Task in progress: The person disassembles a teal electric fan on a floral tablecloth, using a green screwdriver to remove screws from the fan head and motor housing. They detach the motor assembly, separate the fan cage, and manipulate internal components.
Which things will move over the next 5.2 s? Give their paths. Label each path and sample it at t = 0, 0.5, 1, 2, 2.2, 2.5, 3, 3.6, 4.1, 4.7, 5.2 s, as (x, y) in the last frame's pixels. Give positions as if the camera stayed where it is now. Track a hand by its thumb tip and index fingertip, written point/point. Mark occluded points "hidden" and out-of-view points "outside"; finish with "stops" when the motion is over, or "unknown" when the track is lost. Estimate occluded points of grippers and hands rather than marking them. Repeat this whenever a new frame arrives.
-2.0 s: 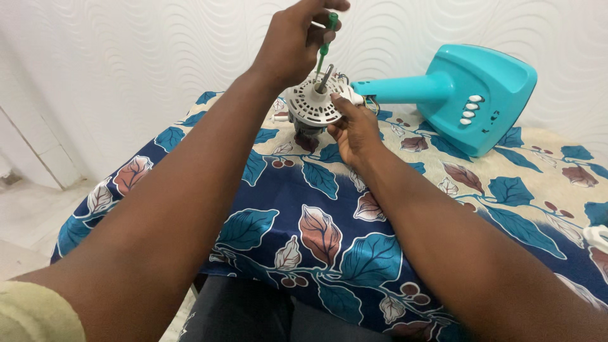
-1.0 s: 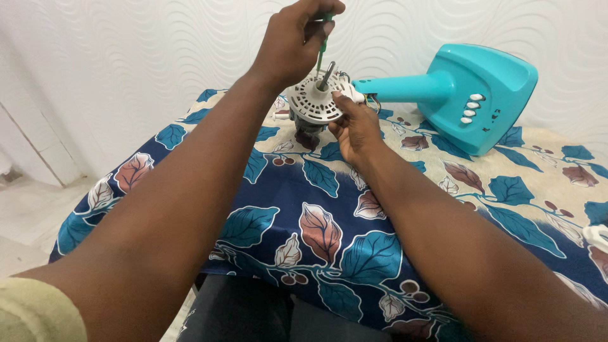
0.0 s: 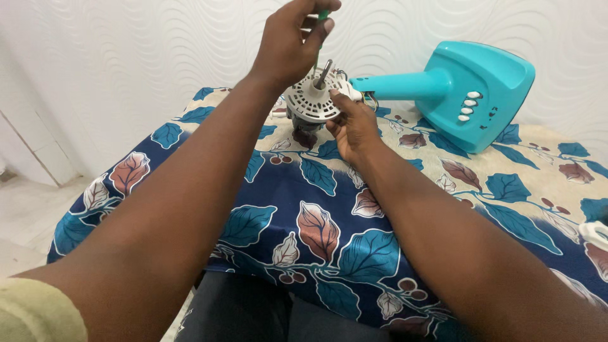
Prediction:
left hand: (329, 24)/(334, 5) (337, 31)/(336, 11) (335, 29)/(335, 9) (331, 28)/(330, 8) (331, 28)/(328, 8) (328, 28)/(334, 9) (329, 25)/(316, 4) (343, 37)/(320, 16) (335, 23)/(322, 4) (337, 27)/(324, 8) (338, 29)/(324, 11)

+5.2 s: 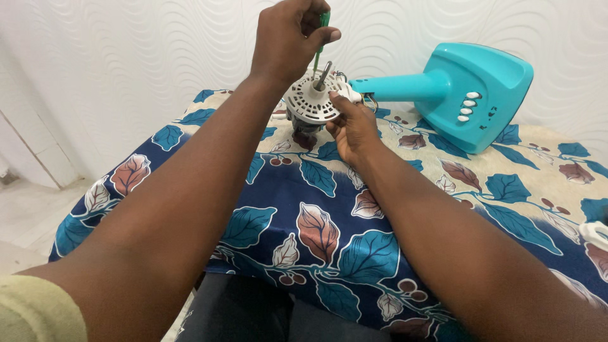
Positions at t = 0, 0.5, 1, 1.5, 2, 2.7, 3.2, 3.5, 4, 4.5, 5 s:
left hand: (337, 31)/(323, 13) (339, 33)/(326, 12) (321, 30)/(332, 10) (334, 32)/(330, 9) (317, 28)/(334, 9) (329, 33)/(331, 6) (322, 30)/(336, 4) (333, 36)/(321, 7) (339, 44)/(333, 15) (330, 37)/(325, 20) (321, 30)/(313, 22)

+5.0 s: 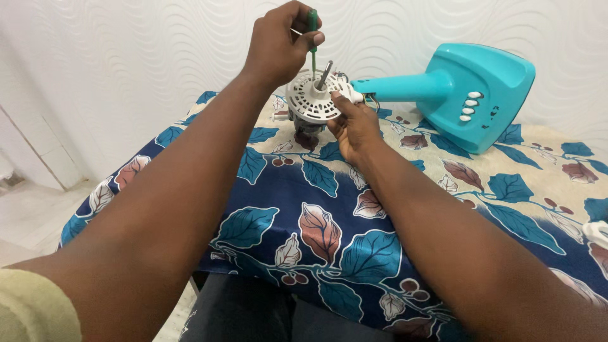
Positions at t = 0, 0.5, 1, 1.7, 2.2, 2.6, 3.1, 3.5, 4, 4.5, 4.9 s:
green screwdriver: (313, 45) (263, 109) (270, 129) (270, 129) (270, 129) (270, 129) (270, 129) (270, 129) hidden hidden hidden
fan motor with white slotted cover: (316, 102) (316, 100) (317, 101) (317, 100) (319, 90) (319, 87) (317, 86) (318, 90) (322, 92) (324, 98) (324, 99)
small metal screw: hidden hidden hidden (282, 113) (343, 102) (345, 94) (337, 89) (336, 86) (349, 89) (350, 83) (340, 92)
left hand: (321, 32)/(313, 25) (260, 92)/(252, 102) (245, 136)/(230, 137) (277, 130)/(278, 133) (340, 108)/(335, 100) (342, 101)/(332, 98) (336, 87)/(329, 90) (326, 110)/(314, 76) (330, 116)/(305, 72) (334, 120)/(313, 77) (334, 120)/(314, 78)
right hand: (336, 94)/(335, 95) (337, 93)/(336, 95) (337, 94)/(338, 95) (342, 98)/(340, 98) (344, 90)/(351, 96) (346, 92)/(353, 90) (334, 94)/(337, 81) (336, 90)/(338, 84) (350, 90)/(353, 87) (349, 85)/(353, 82) (343, 95)/(343, 89)

